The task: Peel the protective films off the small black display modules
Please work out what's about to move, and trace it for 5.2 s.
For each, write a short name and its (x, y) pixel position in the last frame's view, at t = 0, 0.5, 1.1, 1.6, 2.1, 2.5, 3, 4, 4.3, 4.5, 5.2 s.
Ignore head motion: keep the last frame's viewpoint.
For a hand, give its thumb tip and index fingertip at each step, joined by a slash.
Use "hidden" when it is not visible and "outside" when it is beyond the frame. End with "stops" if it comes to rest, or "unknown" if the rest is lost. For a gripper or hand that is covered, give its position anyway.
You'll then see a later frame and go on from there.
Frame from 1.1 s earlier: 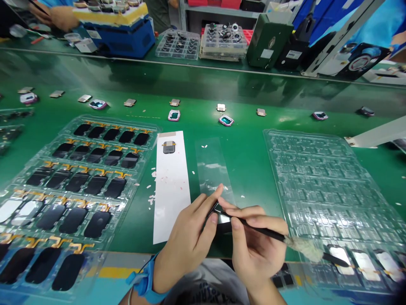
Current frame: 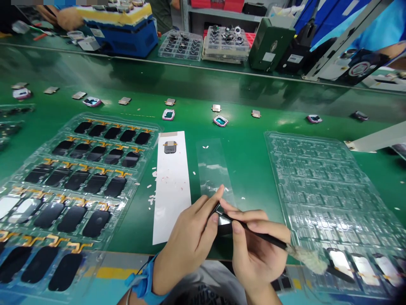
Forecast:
black tweezers with taped grip: (282, 245) (280, 246) (287, 249) (299, 132) (220, 137) (176, 140) (211, 160) (277, 222) (276, 221) (276, 221) (297, 237)
small black display module: (217, 210) (216, 211) (219, 209) (279, 133) (278, 122) (277, 111) stops
small black display module: (170, 147) (170, 147) (170, 147) (170, 147) (170, 147) (168, 149) (188, 174) (228, 228) (229, 228) (229, 228) (218, 231)
left hand: (216, 212)/(226, 186) (216, 214)/(225, 186) (215, 213)/(225, 187) (188, 198)/(189, 168) (180, 192)/(180, 169) (177, 192)/(178, 172) (193, 194)/(180, 181) (223, 246)/(229, 250) (224, 245)/(227, 249) (225, 245)/(229, 250) (221, 226)/(222, 235)
right hand: (238, 222)/(252, 230) (236, 223)/(247, 231) (245, 223)/(253, 227) (277, 137)/(277, 146) unknown

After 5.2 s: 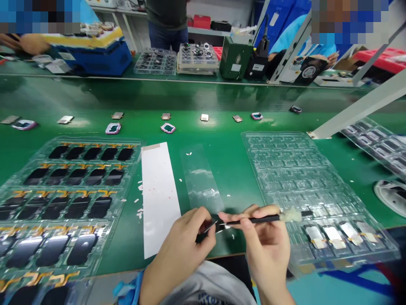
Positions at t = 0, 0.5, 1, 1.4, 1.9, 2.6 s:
black tweezers with taped grip: (268, 219) (266, 233) (260, 227) (260, 228) (258, 232) (258, 234)
small black display module: (207, 230) (206, 212) (207, 211) stops
left hand: (210, 225)/(211, 233) (209, 213)/(217, 193) (208, 214)/(213, 187) (205, 213)/(212, 187) stops
right hand: (246, 215)/(253, 215) (232, 217)/(244, 225) (228, 213)/(239, 219) (227, 215)/(239, 221) (223, 218)/(235, 224) (224, 219)/(234, 226)

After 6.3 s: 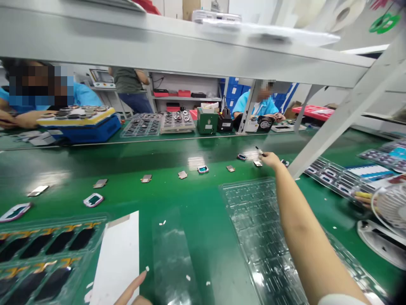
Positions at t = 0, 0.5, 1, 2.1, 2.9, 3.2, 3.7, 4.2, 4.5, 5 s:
black tweezers with taped grip: (263, 154) (226, 161) hidden outside (143, 302) outside outside outside (134, 303) (151, 200)
right hand: (255, 157)/(258, 156) (213, 162)/(220, 166) unknown

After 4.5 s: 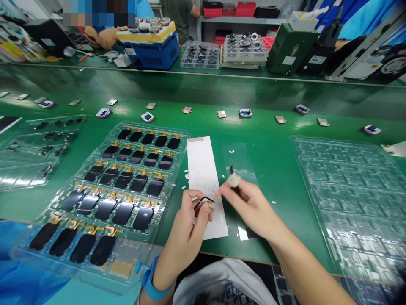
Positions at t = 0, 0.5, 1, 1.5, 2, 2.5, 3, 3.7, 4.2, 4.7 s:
black tweezers with taped grip: (237, 186) (228, 127) (225, 128) (234, 115) (277, 155) (278, 199) (275, 203) (274, 202) (274, 203) (280, 204)
small black display module: (204, 206) (209, 211) (209, 211) (203, 212) (211, 213) (219, 214) (227, 214) (226, 215) (225, 215) (222, 214)
small gray adhesive patch: hidden (208, 141) (208, 141) (206, 131) (238, 170) (234, 205) (225, 211) (225, 214) (224, 214) hidden
left hand: (205, 203)/(205, 204) (212, 210)/(215, 213) (212, 212)/(215, 214) (208, 206)/(210, 208) unknown
right hand: (222, 187)/(220, 198) (211, 127)/(218, 129) (212, 129)/(217, 128) (215, 116)/(224, 119) (274, 163)/(257, 149) (267, 202)/(259, 192) (251, 202)/(260, 203) (251, 202)/(259, 202) (250, 202)/(258, 203) (257, 203)/(264, 203)

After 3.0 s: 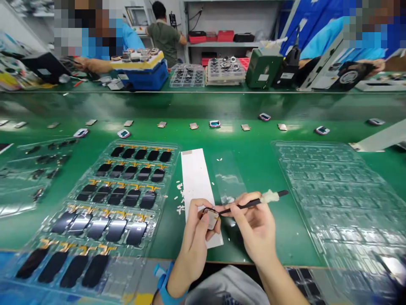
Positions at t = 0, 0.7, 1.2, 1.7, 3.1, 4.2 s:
black tweezers with taped grip: (252, 203) (252, 202) (252, 203) (257, 204) (296, 224) (326, 243)
small black display module: (211, 218) (210, 219) (209, 220) (206, 220) (248, 237) (245, 228)
left hand: (208, 209)/(212, 212) (208, 210)/(211, 214) (208, 210)/(210, 213) (208, 212)/(206, 215) (252, 243)/(255, 242) (250, 226)/(258, 212)
right hand: (232, 204)/(241, 205) (233, 205)/(240, 204) (232, 204)/(240, 205) (238, 205)/(245, 205) (273, 227)/(275, 225) (289, 233)/(305, 236)

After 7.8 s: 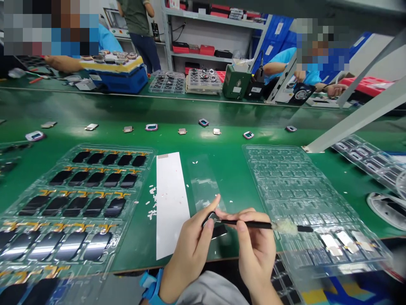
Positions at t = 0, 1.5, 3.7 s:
black tweezers with taped grip: (265, 225) (279, 120) (201, 238)
small black display module: (211, 219) (256, 132) (256, 132)
right hand: (242, 221)/(241, 220) (277, 120)/(278, 126) (200, 223)/(191, 219)

